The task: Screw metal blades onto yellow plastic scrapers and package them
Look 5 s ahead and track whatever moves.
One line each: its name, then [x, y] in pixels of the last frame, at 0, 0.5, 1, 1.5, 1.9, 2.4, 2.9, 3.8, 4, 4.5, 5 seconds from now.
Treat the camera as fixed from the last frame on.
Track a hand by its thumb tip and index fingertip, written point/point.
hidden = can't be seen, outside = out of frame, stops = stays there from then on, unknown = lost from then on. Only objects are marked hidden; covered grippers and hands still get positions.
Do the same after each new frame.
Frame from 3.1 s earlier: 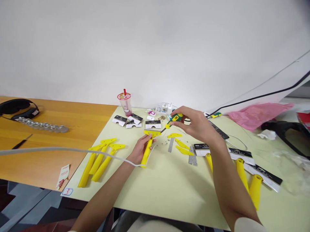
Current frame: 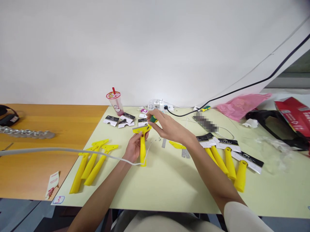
right hand: [151, 122]/[145, 118] [148, 123]/[147, 120] [151, 122]/[145, 119] [151, 125]/[144, 120] [148, 127]/[147, 122] [151, 126]/[144, 123] [152, 124]/[145, 121] [151, 127]/[145, 123] [149, 126]/[144, 124] [149, 126]/[145, 124] [148, 127]/[147, 125]

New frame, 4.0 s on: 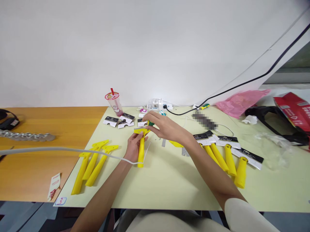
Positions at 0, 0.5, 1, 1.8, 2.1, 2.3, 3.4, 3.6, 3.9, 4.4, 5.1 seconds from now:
green and yellow screwdriver: [150, 124] [151, 123] [150, 124] [151, 123] [151, 124] [151, 123] [191, 99] [179, 99] [153, 114] [151, 116] [170, 96]
yellow scraper with blade: [141, 146] [141, 146] [142, 146] [141, 145] [141, 145] [140, 144] [147, 107] [142, 103] [136, 105] [137, 111] [120, 101]
black and white card sleeve: [141, 122] [141, 122] [141, 122] [141, 122] [141, 122] [141, 122] [141, 122] [141, 122] [147, 121] [147, 123] [149, 95]
left hand: [144, 131]/[143, 131] [144, 131]/[143, 130] [145, 131]/[144, 129] [143, 130]/[142, 129] [142, 130]/[141, 129] [141, 130]/[140, 128] [148, 95]/[144, 92] [142, 91]/[139, 90] [138, 91]/[136, 92] [147, 100]/[146, 100] [117, 85]/[117, 88]
right hand: [148, 126]/[143, 123] [148, 125]/[144, 123] [147, 126]/[146, 125] [152, 125]/[145, 124] [146, 128]/[147, 124] [146, 129]/[148, 124] [183, 100]/[195, 89] [171, 96]/[172, 94] [149, 121]/[150, 114] [149, 123]/[148, 118] [158, 93]/[158, 93]

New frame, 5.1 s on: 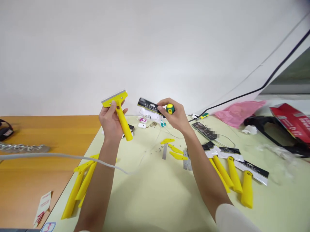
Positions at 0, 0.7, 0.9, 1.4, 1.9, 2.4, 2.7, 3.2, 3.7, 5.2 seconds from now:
green and yellow screwdriver: [170, 110] [151, 119] [148, 122] [149, 123] [153, 119] [158, 118] [156, 119] [159, 118] [159, 119] [160, 122]
yellow scraper with blade: [120, 114] [145, 128] [141, 126] [139, 128] [130, 121] [99, 107] [95, 108] [95, 109] [96, 109] [112, 108]
black and white card sleeve: [150, 109] [137, 119] [134, 127] [130, 126] [134, 121] [138, 119] [135, 120] [138, 122] [138, 122] [140, 119]
left hand: [118, 99]/[118, 101] [139, 110]/[137, 109] [132, 110]/[135, 108] [132, 114]/[133, 115] [121, 107]/[121, 108] [84, 97]/[83, 95] [79, 97]/[77, 94] [78, 97]/[76, 95] [79, 97]/[79, 97] [115, 102]/[113, 99]
right hand: [159, 106]/[158, 106] [143, 114]/[143, 113] [139, 118]/[139, 119] [136, 125]/[142, 126] [140, 122]/[147, 122] [145, 117]/[146, 112] [143, 121]/[147, 111] [144, 120]/[152, 114] [144, 120]/[152, 119] [147, 120]/[149, 125]

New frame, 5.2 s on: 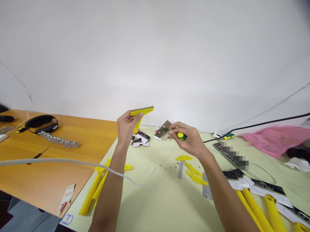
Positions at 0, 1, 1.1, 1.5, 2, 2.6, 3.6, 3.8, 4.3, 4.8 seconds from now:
green and yellow screwdriver: [182, 137] [184, 137] [186, 135] [190, 139] [212, 165] [212, 180] hidden hidden [239, 227] [241, 215]
yellow scraper with blade: [139, 118] [158, 124] [163, 130] [174, 144] [211, 178] [219, 189] [223, 201] [229, 198] [248, 219] [248, 212]
black and white card sleeve: [164, 131] [163, 124] [163, 121] [163, 133] [193, 145] [196, 144] [210, 180] [210, 174] [205, 175] [222, 186]
left hand: [144, 113]/[141, 111] [156, 118]/[151, 119] [161, 123]/[156, 122] [167, 131]/[163, 129] [190, 142]/[187, 131] [191, 147]/[188, 131] [144, 169]/[142, 170] [160, 202]/[156, 211] [205, 176]/[201, 173] [206, 198]/[210, 194]
right hand: [170, 132]/[170, 137] [169, 133]/[168, 134] [171, 131]/[171, 131] [175, 132]/[181, 123] [194, 153]/[195, 154] [192, 169]/[190, 160] [214, 198]/[209, 184] [211, 191]/[212, 179] [211, 203]/[223, 192] [229, 212]/[219, 189]

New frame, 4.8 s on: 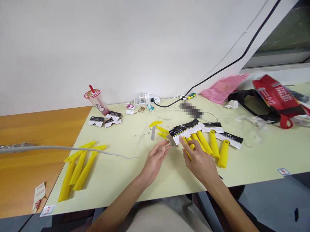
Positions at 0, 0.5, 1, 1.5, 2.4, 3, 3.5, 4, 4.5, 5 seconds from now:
green and yellow screwdriver: [192, 149] hidden hidden hidden [173, 110] hidden hidden hidden hidden hidden
yellow scraper with blade: [186, 145] [185, 143] [188, 150] [188, 150] [188, 150] [188, 150] [188, 150] [174, 147] [186, 146] [180, 147]
black and white card sleeve: [178, 135] [187, 135] [183, 136] [183, 136] [183, 136] [183, 136] [183, 136] [174, 130] [180, 135] [177, 133]
yellow scraper handle: [88, 168] [91, 166] [89, 156] [111, 117] [135, 114] [131, 113] [134, 118] [133, 118] [135, 119] [129, 116]
yellow plastic clamp plate: [162, 130] [162, 130] [162, 130] [161, 129] [167, 111] [172, 128] [174, 126] [178, 137] [178, 128] [155, 124]
left hand: [166, 147]/[170, 143] [97, 166]/[95, 164] [91, 153]/[91, 145] [108, 111]/[110, 109] [142, 103]/[143, 103] [136, 103]/[139, 105] [140, 108]/[144, 108] [139, 108]/[144, 108] [141, 110]/[144, 111] [135, 108]/[139, 108]
right hand: [185, 150]/[179, 138] [190, 149]/[188, 138] unknown

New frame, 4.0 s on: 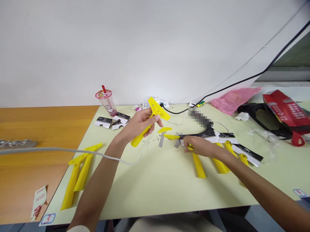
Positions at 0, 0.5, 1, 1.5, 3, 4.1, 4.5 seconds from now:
green and yellow screwdriver: hidden hidden hidden hidden hidden [192, 114] [173, 116]
yellow scraper with blade: [197, 162] [214, 163] [212, 166] [212, 166] hidden hidden hidden
black and white card sleeve: [188, 140] [196, 147] stops
yellow scraper handle: [149, 124] [151, 125] [142, 121] [140, 121] [142, 120] [144, 121] [146, 123]
yellow plastic clamp plate: [190, 147] [190, 137] [166, 130] [162, 137] [177, 128] [178, 103] [160, 117]
metal blade strip: [161, 140] [161, 140] [161, 140] [158, 143] [155, 107] [158, 111] [158, 111]
left hand: [162, 116]/[163, 116] [163, 118]/[163, 119] [157, 116]/[157, 115] [155, 115]/[155, 114] [158, 110]/[151, 113] [160, 111]/[154, 115] [158, 110]/[153, 116]
right hand: [185, 148]/[189, 147] [186, 145]/[189, 144] [167, 138]/[164, 135] [163, 143]/[162, 142] [171, 124]/[171, 123] [183, 96]/[173, 101] [160, 117]/[159, 117]

